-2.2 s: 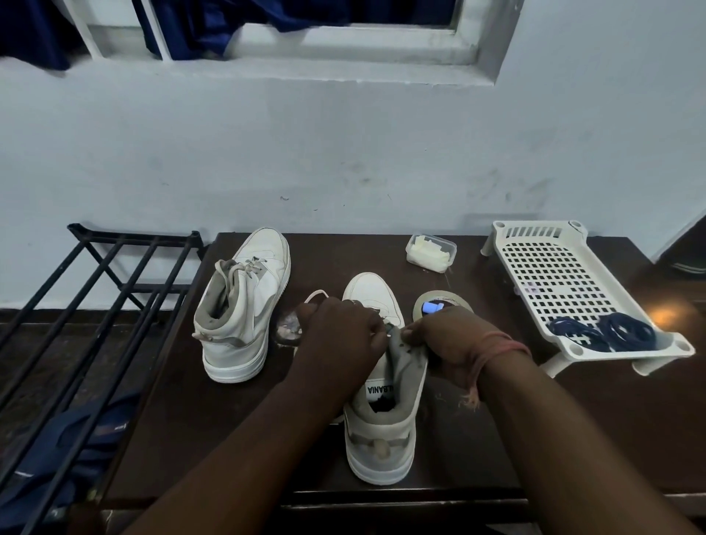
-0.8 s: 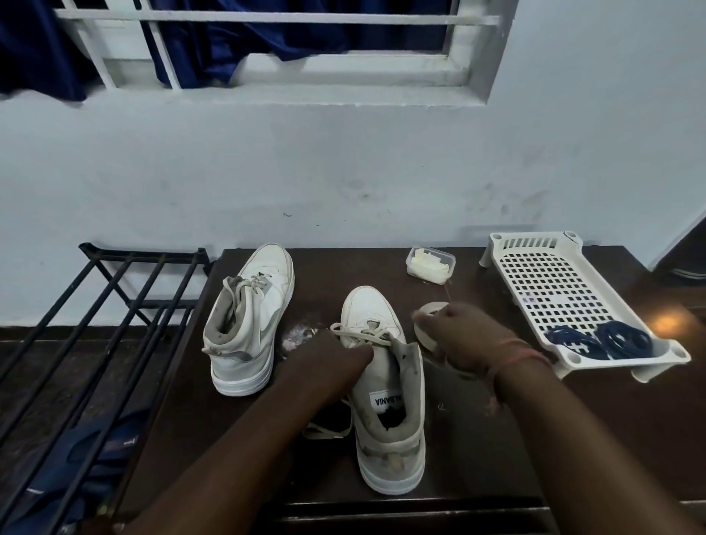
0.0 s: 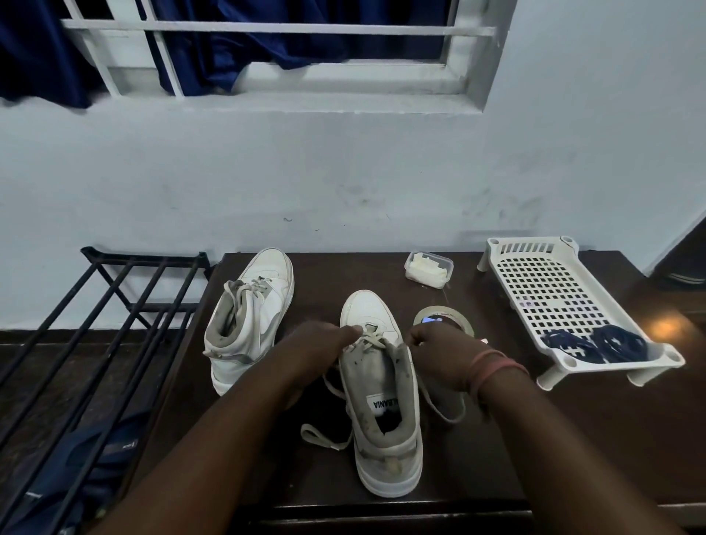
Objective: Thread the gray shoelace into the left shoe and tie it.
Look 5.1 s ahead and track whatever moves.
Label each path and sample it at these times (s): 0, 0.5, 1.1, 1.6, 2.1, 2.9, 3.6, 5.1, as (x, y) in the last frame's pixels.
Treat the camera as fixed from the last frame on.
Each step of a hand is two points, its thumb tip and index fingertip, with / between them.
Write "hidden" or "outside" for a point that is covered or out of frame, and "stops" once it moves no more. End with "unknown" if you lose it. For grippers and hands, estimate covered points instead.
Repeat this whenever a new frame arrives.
gray shoelace: (373, 341) (372, 335) (414, 360) (361, 337) (362, 336) (339, 340) (330, 367) (340, 288)
left hand: (360, 329)/(356, 358) (329, 324)/(314, 347) (370, 351)/(361, 356) (352, 357)/(355, 362) (354, 351)/(358, 351) (281, 282)/(283, 283) (346, 323)/(333, 371) (309, 247)/(319, 247)
right hand: (409, 346)/(408, 356) (425, 343)/(427, 340) (434, 303)/(419, 294) (371, 341)/(369, 345) (371, 351)/(369, 360) (388, 347)/(405, 331) (396, 342)/(406, 330) (357, 280)/(351, 306)

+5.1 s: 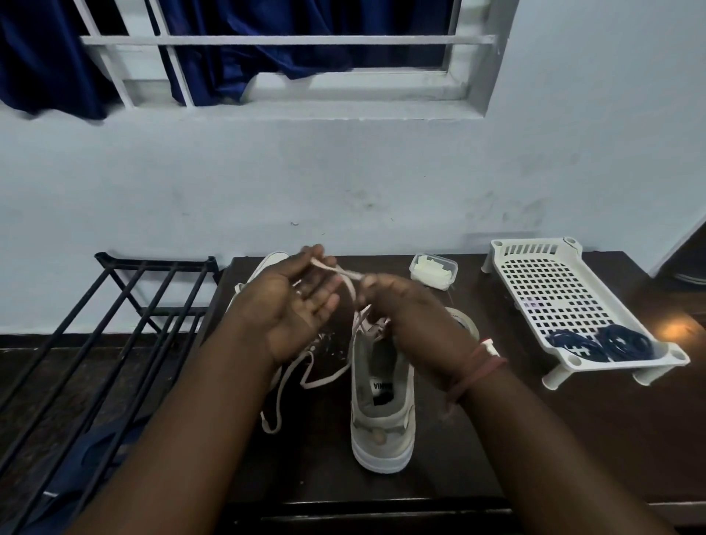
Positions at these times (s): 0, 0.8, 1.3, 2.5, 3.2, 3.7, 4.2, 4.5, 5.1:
gray shoelace: (347, 289) (377, 328) (383, 324) (390, 332) (380, 333) stops
left hand: (318, 250)/(328, 249) (370, 306)/(376, 306) (378, 309)/(388, 304) (390, 335)/(385, 346) (392, 342)/(356, 324) (384, 341)/(355, 327) (382, 342)/(365, 338) (379, 343)/(366, 347) (343, 330)/(348, 348)
right hand: (365, 280)/(359, 306) (384, 308)/(387, 302) (391, 307)/(399, 299) (411, 346)/(399, 350) (424, 340)/(413, 341) (408, 329)/(427, 355) (417, 346)/(425, 345) (432, 342)/(435, 349) unknown

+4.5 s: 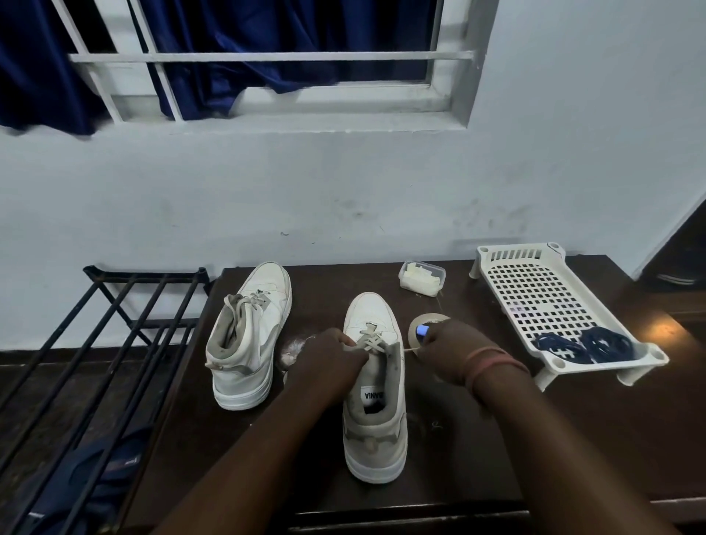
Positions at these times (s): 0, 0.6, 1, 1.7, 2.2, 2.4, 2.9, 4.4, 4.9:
gray shoelace: (373, 343) (373, 340) (373, 340) (371, 342) (364, 337) (365, 336) hidden (346, 363) (334, 365)
left hand: (368, 351)/(355, 355) (333, 339)/(338, 357) (315, 340)/(314, 350) (357, 350)/(355, 359) (354, 350)/(361, 356) (357, 349)/(361, 355) (360, 364)/(370, 368) (342, 364)/(324, 391) (347, 300)/(338, 335)

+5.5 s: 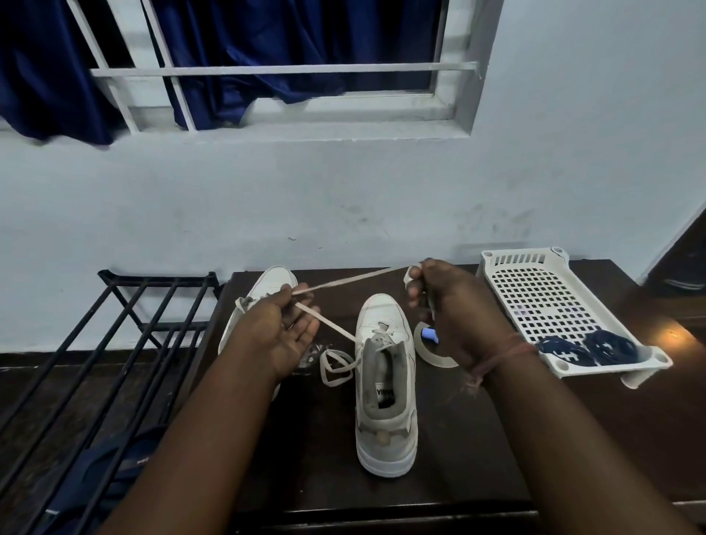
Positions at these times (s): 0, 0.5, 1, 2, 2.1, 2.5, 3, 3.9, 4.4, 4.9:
gray shoelace: (340, 329) (383, 333) (381, 332) (386, 337) (385, 336) (387, 337) (388, 335) (382, 337) stops
left hand: (295, 289)/(313, 290) (383, 315)/(381, 282) (380, 322)/(389, 318) (365, 342)/(364, 345) (366, 343)/(368, 338) (382, 345)/(377, 347) (390, 346)/(381, 351) (379, 344)/(355, 313) (380, 348)/(362, 323) (360, 314)/(358, 356)
right hand: (421, 261)/(408, 277) (392, 312)/(385, 304) (391, 324)/(396, 321) (412, 356)/(398, 363) (411, 358)/(398, 362) (410, 356)/(394, 363) (410, 347)/(397, 361) (423, 364)/(417, 362) (427, 361)/(423, 347) (412, 361)/(416, 371)

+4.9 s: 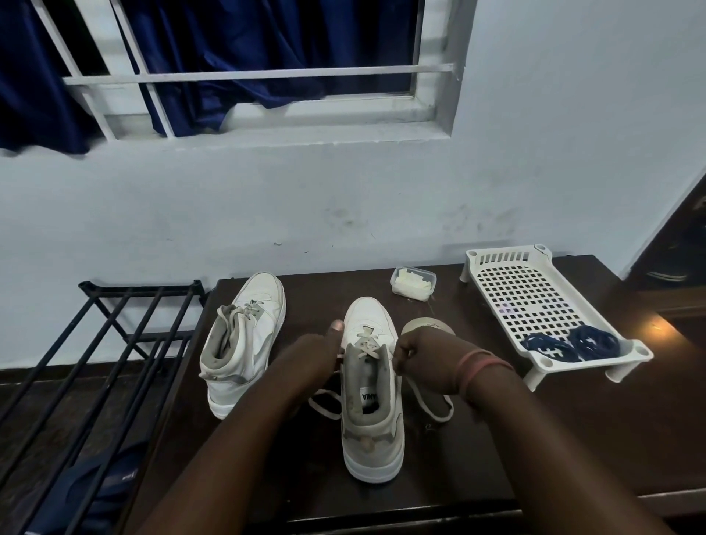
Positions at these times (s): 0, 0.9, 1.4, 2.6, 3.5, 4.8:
gray shoelace: (367, 344) (401, 359) (356, 335) (350, 335) (318, 344) (328, 342)
left hand: (344, 319)/(344, 361) (340, 321)/(332, 325) (337, 354)/(345, 357) (337, 349)/(347, 349) (282, 275)/(284, 290) (327, 280)/(350, 287)
right hand: (397, 363)/(401, 373) (414, 318)/(423, 337) (367, 339)/(359, 335) (357, 334)/(362, 345) (377, 345)/(390, 338) (319, 311)/(341, 317)

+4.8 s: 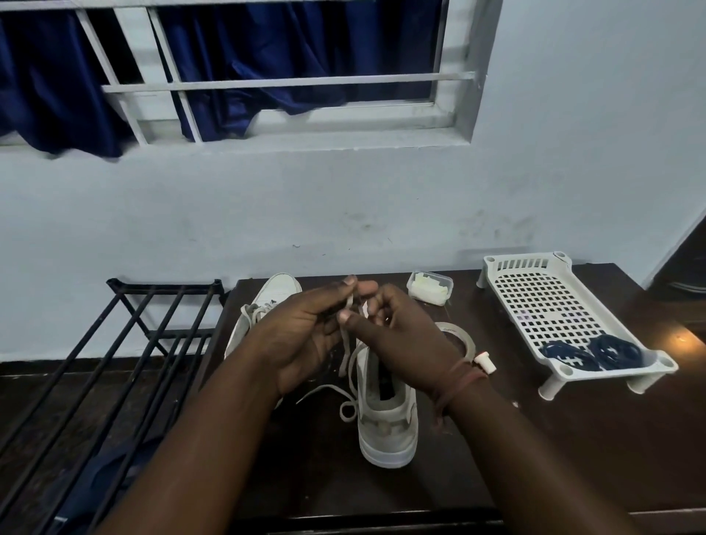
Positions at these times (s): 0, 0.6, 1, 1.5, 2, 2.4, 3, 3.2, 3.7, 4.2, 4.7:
gray shoelace: (350, 342) (346, 322) (382, 326) (382, 334) (389, 344) (396, 341) (391, 328) (390, 329) (388, 329) (380, 335) (382, 336)
left hand: (351, 282)/(372, 289) (300, 295)/(307, 296) (376, 314)/(367, 281) (372, 319)/(382, 307) (383, 344)/(399, 335) (386, 342)/(389, 344) (383, 351)/(376, 365) (380, 349)/(373, 364) (385, 347)/(390, 349) (384, 356)/(371, 326) (388, 359)/(368, 344)
right hand: (342, 312)/(362, 318) (411, 303)/(408, 322) (389, 324)/(390, 316) (390, 318)/(404, 322) (407, 351)/(406, 354) (406, 349)/(406, 351) (402, 347)/(402, 351) (405, 347)/(402, 352) (411, 349)/(404, 354) (453, 297)/(438, 309) (419, 305)/(414, 309)

